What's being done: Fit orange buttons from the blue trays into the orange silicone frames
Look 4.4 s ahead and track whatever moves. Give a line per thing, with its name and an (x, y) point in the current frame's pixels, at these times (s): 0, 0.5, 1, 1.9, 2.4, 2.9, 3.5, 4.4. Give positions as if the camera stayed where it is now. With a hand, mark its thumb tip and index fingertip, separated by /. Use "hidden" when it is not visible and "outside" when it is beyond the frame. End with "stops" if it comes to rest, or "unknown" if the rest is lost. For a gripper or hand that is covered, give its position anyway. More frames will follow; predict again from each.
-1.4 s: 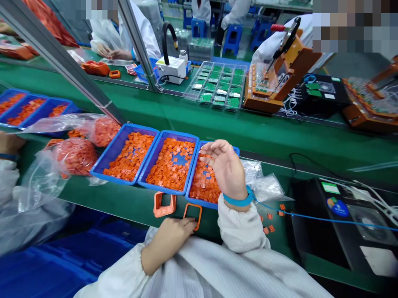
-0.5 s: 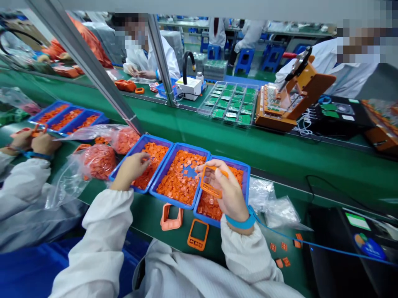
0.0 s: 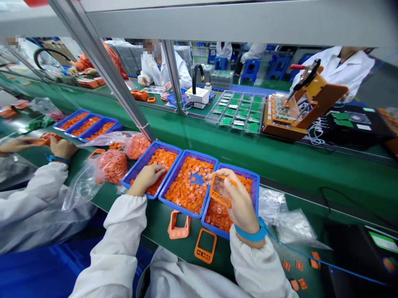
orange silicone frame: (222, 190) (222, 189) (224, 190) (217, 189) (217, 189) (223, 200) (247, 193) (240, 186)
left hand: (166, 170)/(167, 171) (175, 173)/(174, 173) (217, 196)/(214, 197) (210, 194)/(203, 177) (209, 194)/(202, 181) (213, 204)/(208, 190) (191, 195)/(195, 193) (204, 191)/(205, 191)
right hand: (224, 177)/(217, 175) (229, 175)/(218, 173) (239, 176)/(222, 174) (231, 283)/(235, 249) unknown

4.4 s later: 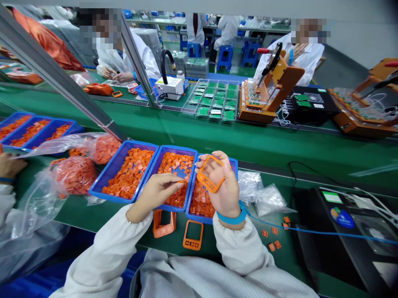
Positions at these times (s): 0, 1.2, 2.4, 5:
orange silicone frame: (212, 173) (207, 184) (207, 185) (237, 178)
small orange button: (185, 180) (195, 177) hidden hidden
left hand: (183, 184)/(185, 184) (199, 175)/(200, 175) (194, 174)/(193, 181) (212, 189)/(212, 184)
right hand: (224, 161)/(214, 157) (211, 190)/(211, 194) (208, 195)/(210, 194) (257, 182)/(256, 180)

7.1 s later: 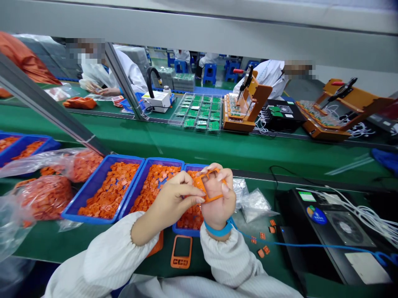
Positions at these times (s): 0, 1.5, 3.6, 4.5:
orange silicone frame: (208, 185) (136, 248) (145, 244) (145, 244)
orange silicone frame: (182, 252) (182, 252) (180, 252) (162, 215)
left hand: (203, 195)/(205, 198) (147, 257)/(152, 250) (184, 278)/(191, 269) (161, 240)/(171, 238)
right hand: (222, 183)/(218, 181) (202, 175)/(201, 172) (212, 170)/(213, 170) (146, 232)/(140, 207)

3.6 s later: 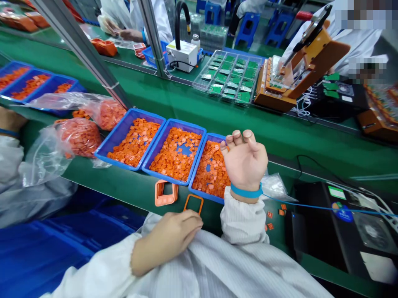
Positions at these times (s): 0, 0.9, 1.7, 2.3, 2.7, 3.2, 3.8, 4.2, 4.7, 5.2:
orange silicone frame: (193, 208) (187, 173) (206, 163) (207, 163) (208, 157) (208, 166) (208, 166) (216, 153) (216, 149) (220, 151)
small orange button: hidden hidden hidden (145, 132) (180, 153) hidden hidden hidden hidden hidden
left hand: (195, 228)/(201, 223) (185, 194)/(195, 194) (146, 141)/(148, 140) (147, 136)/(148, 133) (178, 157)/(179, 152) (192, 158)/(193, 157) (196, 155)/(203, 153) (174, 160)/(175, 160) (177, 163)/(182, 164) (185, 158)/(188, 157)
right hand: (249, 139)/(249, 139) (180, 181)/(171, 158) (216, 146)/(199, 149) (218, 142)/(207, 148) (226, 142)/(214, 143) (228, 167)/(211, 159) (219, 177)/(206, 159) (233, 151)/(220, 141) (232, 150)/(220, 143) (246, 154)/(227, 148)

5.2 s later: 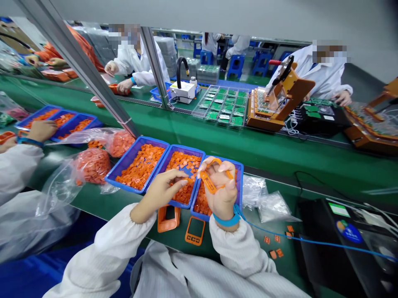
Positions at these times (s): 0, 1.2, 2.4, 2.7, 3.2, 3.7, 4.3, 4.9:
orange silicone frame: (216, 175) (222, 164) (248, 162) (251, 161) (249, 161) (246, 162) (252, 162) (246, 163)
left hand: (187, 181)/(189, 180) (211, 173)/(208, 180) (213, 200)/(210, 204) (210, 197)/(209, 202) (207, 198)/(207, 202) (223, 196)/(225, 198) (221, 176)/(218, 175) (220, 165)/(217, 167)
right hand: (235, 178)/(220, 173) (238, 172)/(222, 165) (261, 163)/(241, 160) (261, 162)/(242, 158) (260, 160)/(241, 159) (260, 161)/(244, 159) (258, 167)/(254, 164) (231, 176)/(245, 172)

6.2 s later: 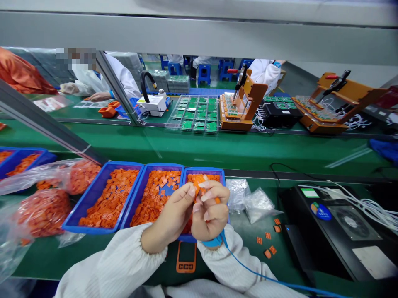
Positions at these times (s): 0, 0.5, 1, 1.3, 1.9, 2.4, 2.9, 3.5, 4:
orange silicone frame: (204, 195) (183, 215) (140, 263) (142, 261) stops
orange silicone frame: (187, 257) (187, 257) (187, 257) (187, 257) (187, 257) (187, 258) (167, 232) (184, 204) (184, 205)
left hand: (198, 189)/(198, 200) (171, 228)/(184, 225) (151, 275)/(155, 268) (154, 270)/(159, 262) (155, 277)/(158, 264) (184, 275)/(192, 271) (172, 258)/(178, 257) (105, 200)/(110, 199) (107, 203)/(110, 204)
right hand: (200, 202)/(205, 220) (180, 195)/(173, 196) (174, 198)/(171, 195) (174, 200)/(172, 197) (175, 197)/(174, 195) (177, 196)/(175, 194) (171, 212)/(154, 206) (177, 195)/(176, 192) (176, 196)/(175, 192)

